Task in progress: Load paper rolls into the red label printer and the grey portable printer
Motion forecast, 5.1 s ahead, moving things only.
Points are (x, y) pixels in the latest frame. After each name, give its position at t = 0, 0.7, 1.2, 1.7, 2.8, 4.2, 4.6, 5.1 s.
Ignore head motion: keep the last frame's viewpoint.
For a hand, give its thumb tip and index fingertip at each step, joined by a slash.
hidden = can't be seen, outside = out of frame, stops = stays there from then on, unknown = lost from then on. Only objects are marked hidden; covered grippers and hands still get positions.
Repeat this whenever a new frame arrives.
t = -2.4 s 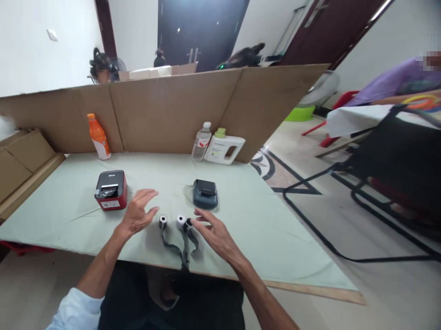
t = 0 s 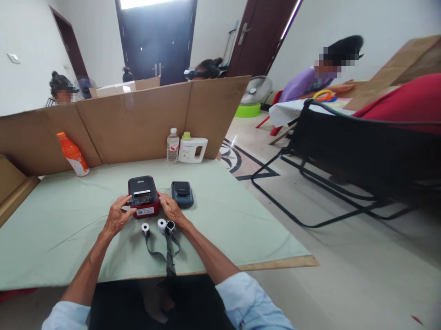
paper roll with dark tail: hidden hidden hidden hidden (145, 195) (145, 184) (140, 184) (136, 186)
left hand: (135, 209)/(133, 196) (134, 208)/(134, 199) (135, 208)/(134, 199) (136, 208)/(134, 199) (140, 196)/(142, 185) (142, 183)/(144, 185) (141, 192)/(142, 188) (136, 194)/(139, 191)
right hand: (159, 197)/(152, 192) (160, 198)/(153, 193) (160, 199)/(153, 193) (160, 200)/(153, 193) (159, 201)/(153, 193) (145, 187)/(147, 192) (142, 179)/(146, 185) (145, 184)/(146, 190)

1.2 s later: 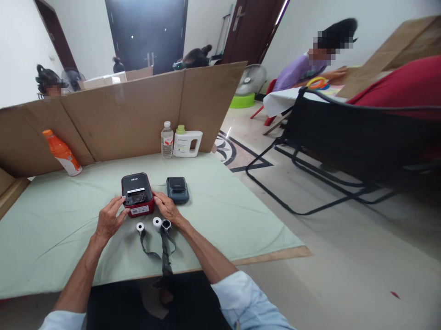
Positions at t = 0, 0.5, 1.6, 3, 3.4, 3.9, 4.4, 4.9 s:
paper roll with dark tail: hidden hidden (139, 194) (138, 183) (133, 183) (128, 186) (181, 218) (175, 227)
left hand: (128, 208)/(128, 199) (129, 208)/(127, 198) (134, 196)/(135, 183) (135, 182)/(137, 184) (134, 191)/(135, 186) (128, 194)/(131, 190) (177, 220)/(185, 221) (168, 228)/(175, 230)
right hand: (154, 197)/(147, 191) (154, 198)/(147, 191) (153, 199)/(147, 191) (138, 186)/(140, 190) (134, 178)/(139, 184) (135, 184)/(138, 190) (202, 233)/(205, 239) (196, 265)/(189, 261)

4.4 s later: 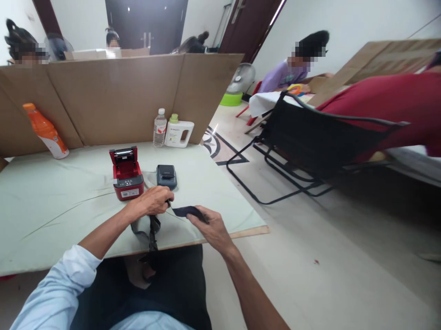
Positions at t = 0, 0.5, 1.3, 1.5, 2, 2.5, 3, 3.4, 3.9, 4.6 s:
paper roll with dark tail: hidden hidden hidden (137, 208) (128, 209) (129, 210) (129, 211) (120, 201) (125, 174) (126, 176)
paper roll with dark tail: (169, 202) (162, 210) (156, 207) stops
left hand: (165, 203)/(172, 205) (155, 211)/(162, 213) (137, 211)/(145, 203) (136, 210)/(144, 203) (130, 213)/(135, 204) (131, 213)/(137, 207) (127, 214)/(135, 209) (117, 204)/(126, 202) (120, 174)/(123, 169) (120, 175)/(124, 170)
right hand: (187, 214)/(189, 219) (179, 241)/(173, 239) (159, 227)/(156, 219) (159, 228)/(155, 220) (162, 227)/(159, 220) (162, 224)/(158, 216) (160, 222)/(156, 215) (152, 215)/(147, 209) (128, 182)/(128, 172) (131, 191)/(128, 180)

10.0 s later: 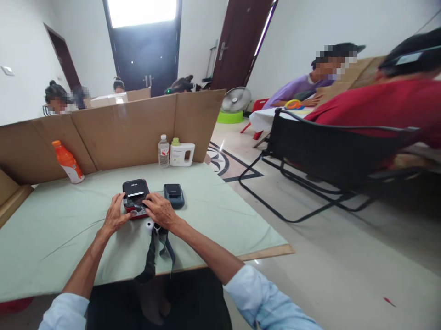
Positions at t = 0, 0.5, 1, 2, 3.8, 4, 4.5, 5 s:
grey portable printer: (174, 195) (174, 195) (174, 195) (174, 195) (141, 201) stops
red label printer: (136, 198) (137, 198) (118, 196) (97, 206) stops
left hand: (132, 212)/(126, 193) (134, 213)/(128, 193) (116, 213)/(107, 192) (95, 219)/(85, 203) (138, 214)/(136, 201) stops

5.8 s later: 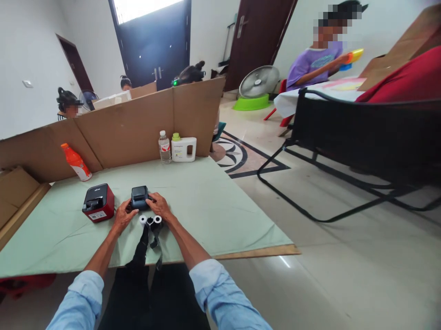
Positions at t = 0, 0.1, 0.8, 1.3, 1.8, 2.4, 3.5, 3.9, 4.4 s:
left hand: (138, 210)/(134, 199) (138, 210)/(134, 199) (138, 209)/(135, 199) (138, 209)/(136, 198) (137, 208)/(136, 200) (139, 210)/(137, 198) (137, 196)/(135, 198) stops
right hand: (146, 201)/(144, 196) (147, 201)/(145, 196) (149, 201)/(147, 197) (148, 203)/(148, 196) (148, 206)/(148, 192) (147, 209)/(148, 192) stops

